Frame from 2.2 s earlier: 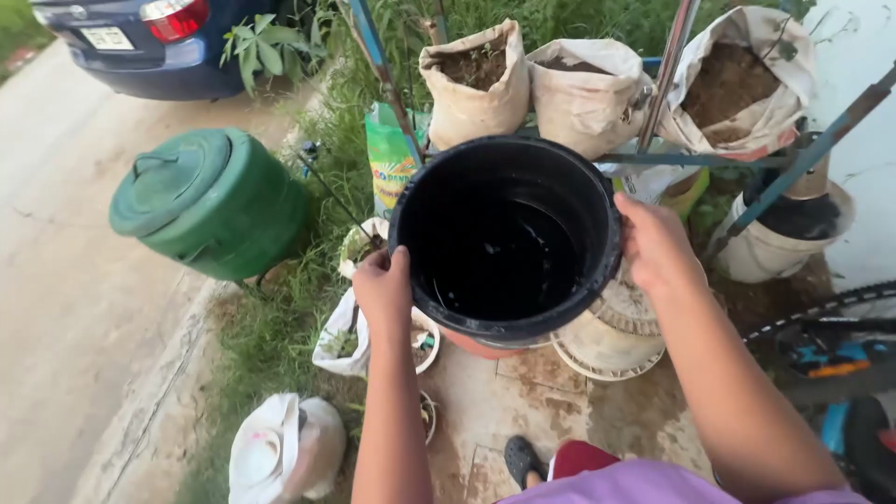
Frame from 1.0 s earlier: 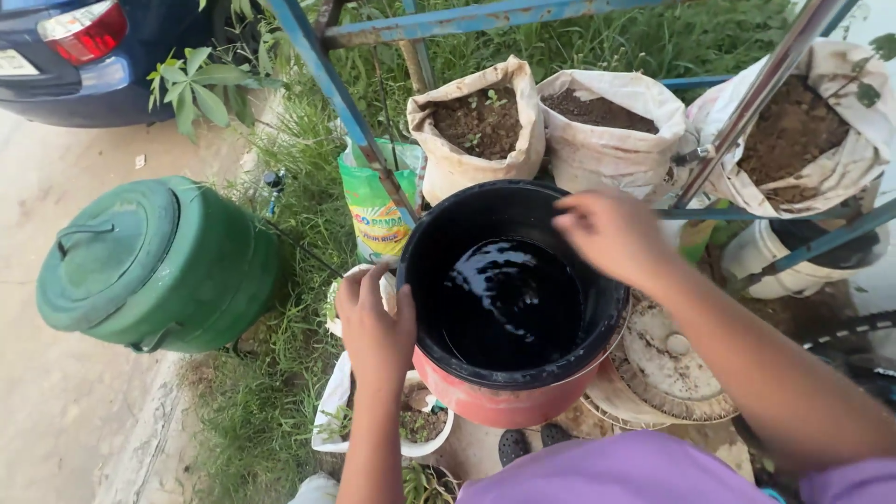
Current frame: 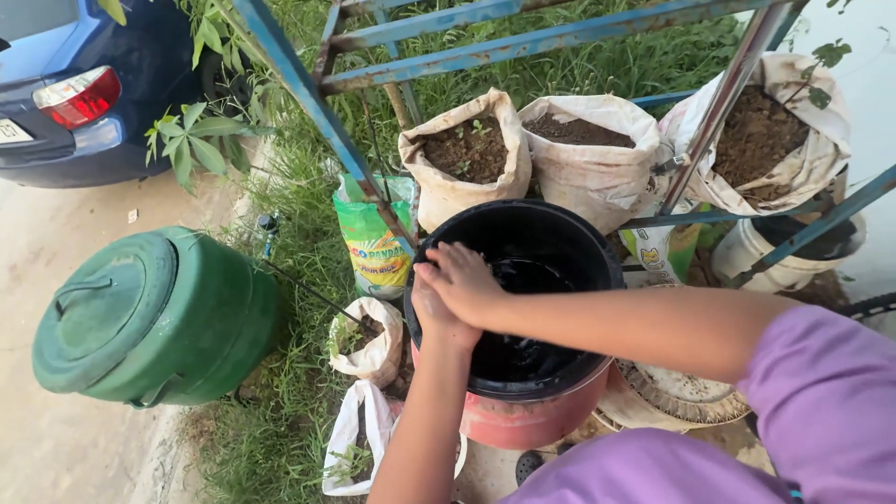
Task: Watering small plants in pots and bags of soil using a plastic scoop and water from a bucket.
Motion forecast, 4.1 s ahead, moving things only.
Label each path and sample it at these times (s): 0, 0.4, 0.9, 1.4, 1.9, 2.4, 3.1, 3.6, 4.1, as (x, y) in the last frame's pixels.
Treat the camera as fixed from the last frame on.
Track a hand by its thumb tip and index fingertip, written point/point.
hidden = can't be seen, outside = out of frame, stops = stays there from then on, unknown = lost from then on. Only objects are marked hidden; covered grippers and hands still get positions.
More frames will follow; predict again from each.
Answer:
left hand: (420, 265)/(443, 250) (428, 268)/(445, 266) (420, 254)/(460, 231) (501, 221)/(546, 209) (690, 258)/(719, 262) (878, 419)/(875, 445) outside outside outside
right hand: (426, 272)/(432, 252) (487, 286)/(494, 281) (411, 276)/(436, 279) (503, 231)/(511, 222) (716, 286)/(715, 259) (839, 434)/(844, 446) outside unknown

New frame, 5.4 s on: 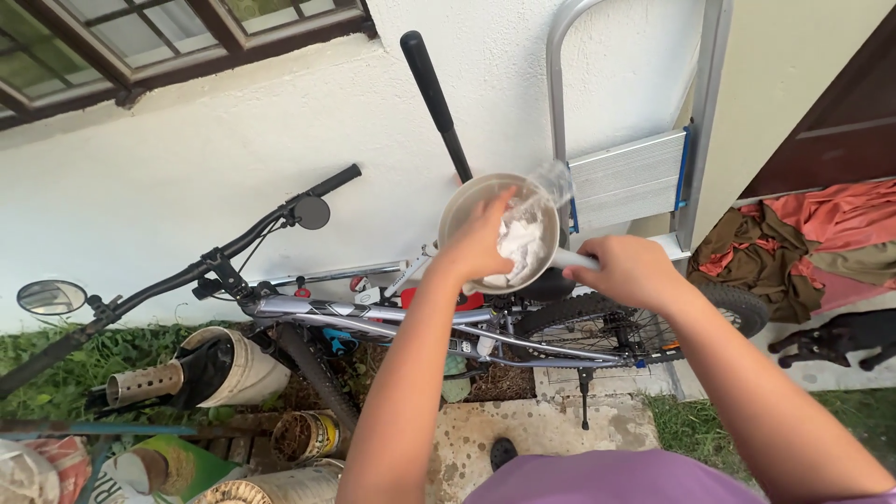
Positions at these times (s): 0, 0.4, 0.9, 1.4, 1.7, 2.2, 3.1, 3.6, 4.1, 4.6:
beige plastic dipper: (500, 234) (495, 248) (483, 241) (476, 264) (484, 265) (489, 284) (757, 416) (836, 409) (826, 275) (574, 234)
crumpled white paper and clear plastic wrap: (522, 238) (526, 246) (518, 234) (450, 234) (467, 244) (515, 281) (760, 393) (850, 390) (876, 298) outside
left hand: (512, 270)/(514, 189) (522, 285)/(517, 222) (522, 260)/(515, 229) (458, 239)/(443, 212) (474, 256)/(461, 221) (514, 297)/(506, 241) (727, 386)/(746, 349) (798, 383)/(820, 334) (852, 360)/(888, 226) (536, 227)/(518, 214)
right hand: (567, 274)/(586, 267) (564, 289)/(585, 278) (554, 287)/(570, 269) (542, 305)/(558, 288) (550, 313)/(563, 296) (554, 348)/(573, 334) outside outside (893, 386)/outside (632, 273)/(645, 273)

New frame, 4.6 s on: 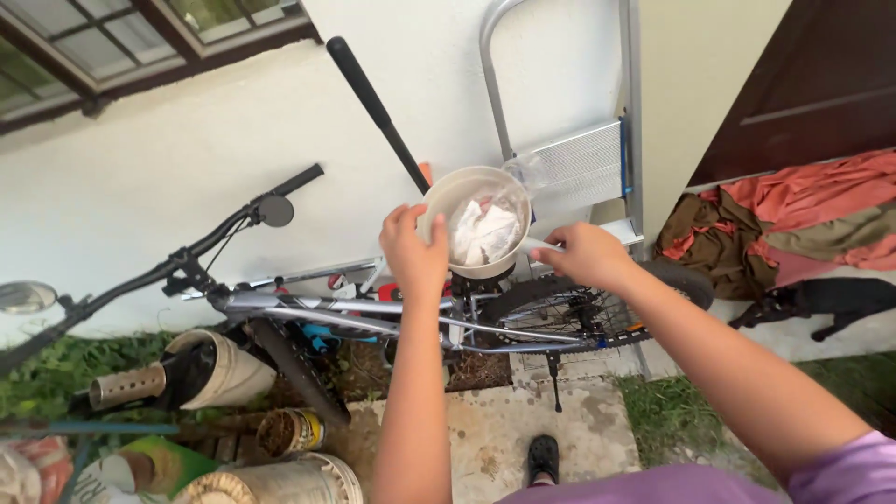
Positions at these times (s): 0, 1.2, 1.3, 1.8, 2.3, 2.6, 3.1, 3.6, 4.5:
beige plastic dipper: (476, 223) outside outside outside outside outside outside outside outside
left hand: (442, 219)/(427, 209) (776, 230)/(775, 214) (819, 233)/(815, 221) outside outside outside (834, 191)/(820, 148) (795, 208)/(760, 193) (814, 203)/(807, 199)
right hand: (531, 255)/(548, 255) outside outside outside outside outside outside outside (895, 182)/outside

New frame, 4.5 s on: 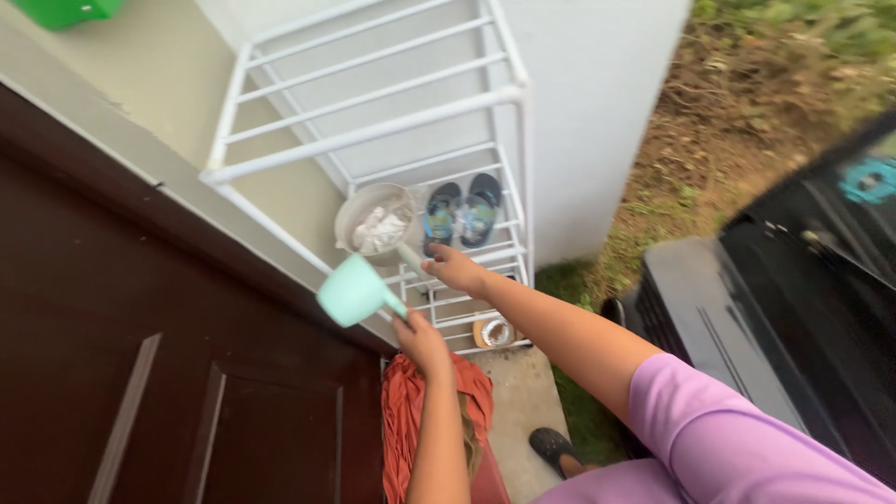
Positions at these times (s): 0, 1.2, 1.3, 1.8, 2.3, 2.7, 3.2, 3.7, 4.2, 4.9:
mint green plastic scoop: (354, 291) outside outside outside hidden hidden hidden hidden hidden hidden
left hand: (409, 312)/(408, 306) outside outside outside unknown
right hand: (423, 264)/(430, 246) outside outside outside unknown

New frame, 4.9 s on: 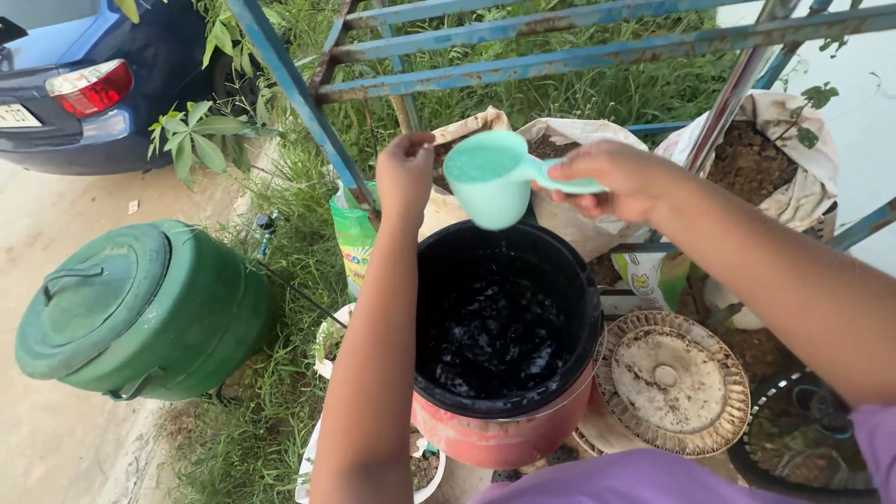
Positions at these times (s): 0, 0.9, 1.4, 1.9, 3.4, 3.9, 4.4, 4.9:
mint green plastic scoop: (493, 178) (476, 138) (475, 124) (494, 124) (497, 126) (503, 136) (454, 135) (499, 102)
left hand: (431, 144)/(436, 139) (425, 200)/(428, 194) (415, 221)/(420, 213) (418, 220)/(423, 211) (438, 214)/(445, 207) (433, 220)/(442, 211) (420, 237)/(430, 226) (426, 240)/(436, 229)
right hand: (550, 176)/(543, 191) (487, 137)/(487, 140) (484, 121)/(482, 122) (508, 122)/(508, 129) (511, 121)/(513, 131) (517, 137)/(522, 139) (468, 129)/(470, 127) (496, 88)/(508, 84)

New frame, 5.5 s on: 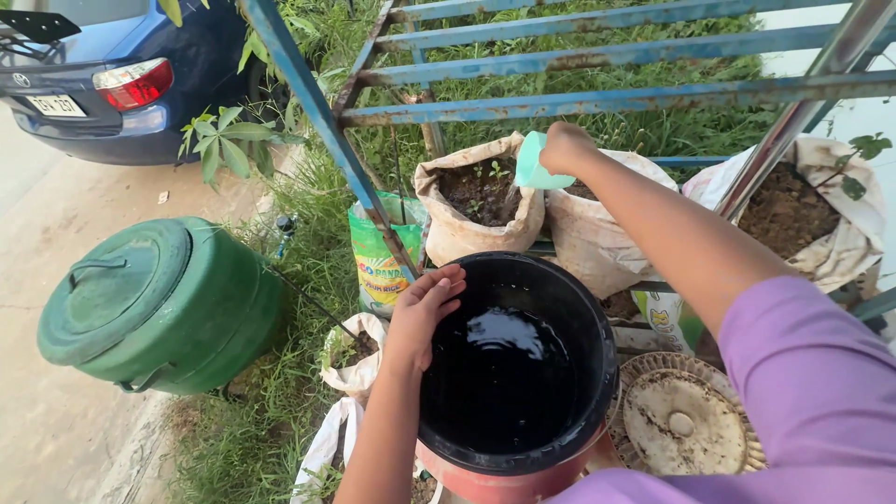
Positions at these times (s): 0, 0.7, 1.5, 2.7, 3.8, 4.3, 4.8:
mint green plastic scoop: (538, 162) (541, 135) (495, 302) (489, 325) (809, 223) (863, 167) (860, 164)
left hand: (445, 282)/(457, 269) (441, 288)/(453, 275) (436, 290)/(435, 269) (447, 287)/(448, 266) (776, 271)/(771, 255) (739, 272)/(738, 260) (713, 274)/(712, 262)
right hand: (555, 163)/(559, 163) (546, 145)/(548, 144) (558, 290)/(540, 282) (546, 324)/(534, 336) (864, 228)/(839, 236) outside outside

